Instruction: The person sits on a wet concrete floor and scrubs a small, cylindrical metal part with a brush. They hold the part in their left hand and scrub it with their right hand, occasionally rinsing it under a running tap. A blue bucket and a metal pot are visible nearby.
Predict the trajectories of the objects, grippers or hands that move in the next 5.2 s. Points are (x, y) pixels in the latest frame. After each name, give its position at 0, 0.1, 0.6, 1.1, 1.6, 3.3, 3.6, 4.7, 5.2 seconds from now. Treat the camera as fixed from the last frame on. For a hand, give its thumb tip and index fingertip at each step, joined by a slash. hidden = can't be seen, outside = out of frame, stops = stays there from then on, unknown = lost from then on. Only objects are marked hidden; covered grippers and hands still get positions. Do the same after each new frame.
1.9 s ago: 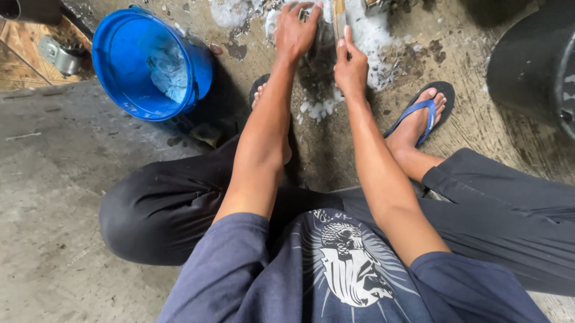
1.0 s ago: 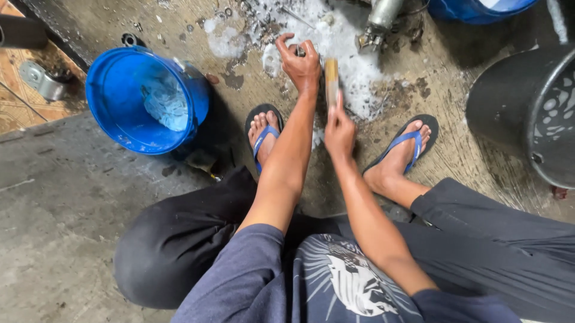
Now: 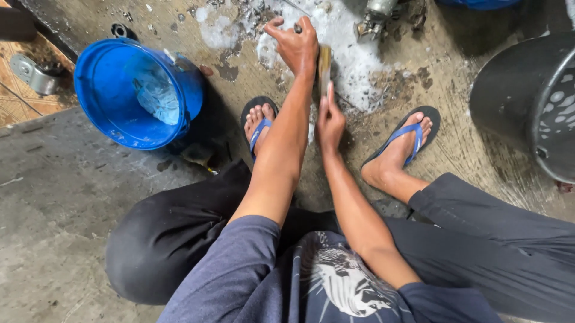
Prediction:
wooden-handled scrub brush: (324, 79) (326, 47) (324, 78) (333, 45) (336, 80) hidden hidden (326, 20) (328, 72)
cylindrical metal housing with flange: (299, 30) (301, 36) (300, 30) (302, 28) (304, 26) (301, 51) (311, 44) (313, 44) (305, 42)
left hand: (300, 21)/(285, 20) (301, 27)/(287, 28) (301, 23)/(290, 22) (306, 22)/(290, 9) (303, 9)/(289, 17) (282, 40)/(271, 29) (324, 74)/(298, 16) (302, 34)/(301, 36) (302, 29)/(299, 30)
right hand: (327, 95)/(332, 80) (329, 76)/(335, 59) (327, 95)/(333, 78) (337, 70)/(344, 53) (335, 89)/(341, 75) unknown

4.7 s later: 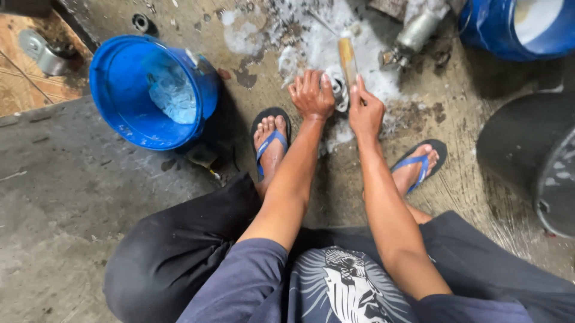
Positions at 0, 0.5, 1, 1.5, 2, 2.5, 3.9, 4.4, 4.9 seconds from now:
wooden-handled scrub brush: (349, 70) (344, 118) (346, 66) (351, 111) (346, 71) (353, 120) hidden (343, 108) (333, 96)
cylindrical metal housing with flange: (334, 91) (326, 87) (333, 88) (333, 85) (336, 93) (334, 91) (327, 99) (320, 95) (320, 105)
left hand: (325, 81)/(323, 80) (325, 75)/(322, 75) (329, 77)/(326, 77) (328, 74)/(326, 74) (330, 79)/(327, 77) (331, 78)/(327, 77) (329, 115)/(329, 78) (309, 78)/(307, 79) (311, 88)/(310, 88)
right hand: (352, 102)/(355, 93) (351, 127)/(356, 114) (352, 95)/(356, 85) (353, 121)/(357, 110) (352, 97)/(356, 88) (353, 125)/(356, 116) unknown

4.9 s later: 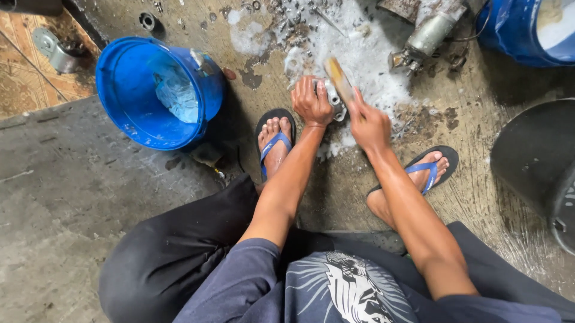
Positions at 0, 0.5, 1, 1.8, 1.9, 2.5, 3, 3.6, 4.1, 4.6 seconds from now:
wooden-handled scrub brush: (343, 88) (362, 107) (396, 87) (397, 93) (397, 94) (397, 98) (370, 97) (373, 84) (373, 76) (372, 92)
cylindrical metal housing with flange: (330, 97) (332, 91) (333, 87) (328, 60) (331, 62) (347, 62) (350, 70) (354, 64) (348, 60) (344, 53)
left hand: (320, 78)/(320, 79) (323, 75)/(321, 76) (329, 74)/(321, 70) (332, 75)/(322, 36) (341, 79)/(324, 41) (355, 55)/(352, 51) (351, 60)/(345, 58) (356, 59)/(354, 57) (350, 55)/(342, 49) (347, 49)/(330, 36)
right hand: (354, 105)/(354, 93) (365, 116)/(365, 102) (404, 110)/(396, 121) (560, 13)/(571, 18) outside (399, 117)/(399, 102) (372, 106)/(373, 90) (374, 100)/(378, 84) (373, 95)/(374, 82) (374, 106)/(373, 92)

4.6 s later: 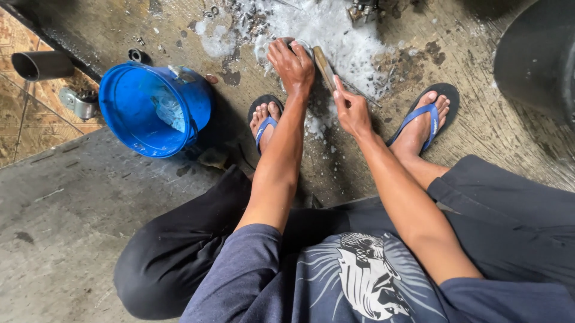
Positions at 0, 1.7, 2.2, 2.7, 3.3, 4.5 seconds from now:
wooden-handled scrub brush: (328, 75) (346, 65) hidden hidden (297, 50) (299, 64)
cylindrical metal housing with flange: (295, 49) (292, 54) (272, 34) (268, 40) (270, 57) (261, 56)
left hand: (293, 44)/(279, 39) (300, 41)/(283, 43) (281, 28)/(265, 14) (279, 27)/(264, 24) (272, 45)/(265, 33) (269, 46)/(237, 49)
right hand: (332, 87)/(331, 75) (365, 74)/(362, 78) unknown

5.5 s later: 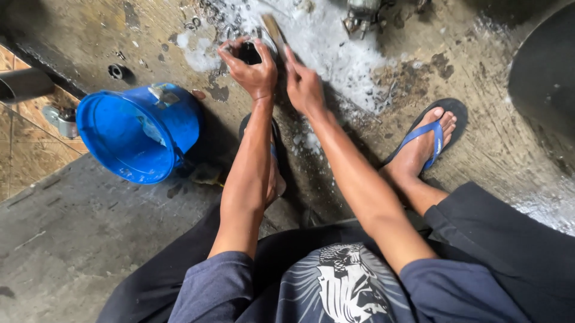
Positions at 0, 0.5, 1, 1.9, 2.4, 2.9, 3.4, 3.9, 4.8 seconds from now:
wooden-handled scrub brush: (279, 44) (300, 73) (347, 18) (398, 3) (378, 11) (391, 4) outside (292, 57) (296, 40)
cylindrical metal housing with flange: (251, 53) (257, 49) (278, 46) (314, 72) (302, 30) (264, 52) (274, 50) (270, 53) (278, 51)
left hand: (255, 44)/(238, 45) (259, 36)/(249, 39) (247, 31)/(255, 27) (260, 59)/(276, 21) (282, 15)/(284, 13) (244, 42)/(247, 40) (255, 45)/(263, 33) (254, 50)/(262, 37) (257, 46)/(266, 36)
right hand: (291, 74)/(289, 55) (304, 91)/(303, 73) (335, 45)/(332, 52) (360, 38)/(378, 15) (361, 41)/(366, 44) unknown

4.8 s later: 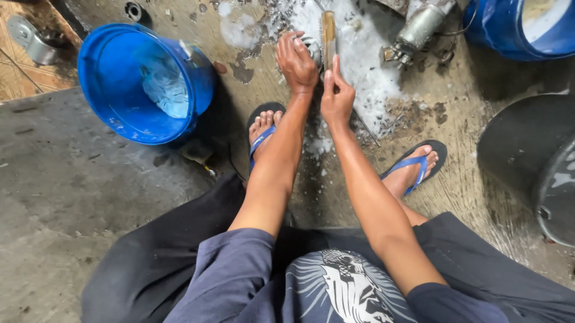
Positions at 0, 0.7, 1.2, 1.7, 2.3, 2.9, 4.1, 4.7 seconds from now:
wooden-handled scrub brush: (330, 48) (330, 53) (341, 85) (390, 40) (372, 39) (393, 54) (474, 32) (445, 33)
cylindrical metal housing with flange: (311, 51) (309, 47) (308, 40) (323, 32) (332, 55) (338, 56) (402, 48) (369, 45)
left hand: (294, 39)/(303, 32) (297, 40)/(303, 32) (315, 35)/(300, 20) (321, 42)/(317, 11) (344, 57)/(338, 41) (311, 29)/(327, 35) (393, 42)/outside (340, 31)/outside
right hand: (328, 77)/(334, 61) (328, 79)/(337, 62) (343, 104)/(351, 87) (381, 65)/(387, 55) (352, 56)/(360, 50) (370, 57)/(380, 47) (463, 31)/(450, 19) (430, 43)/(421, 26)

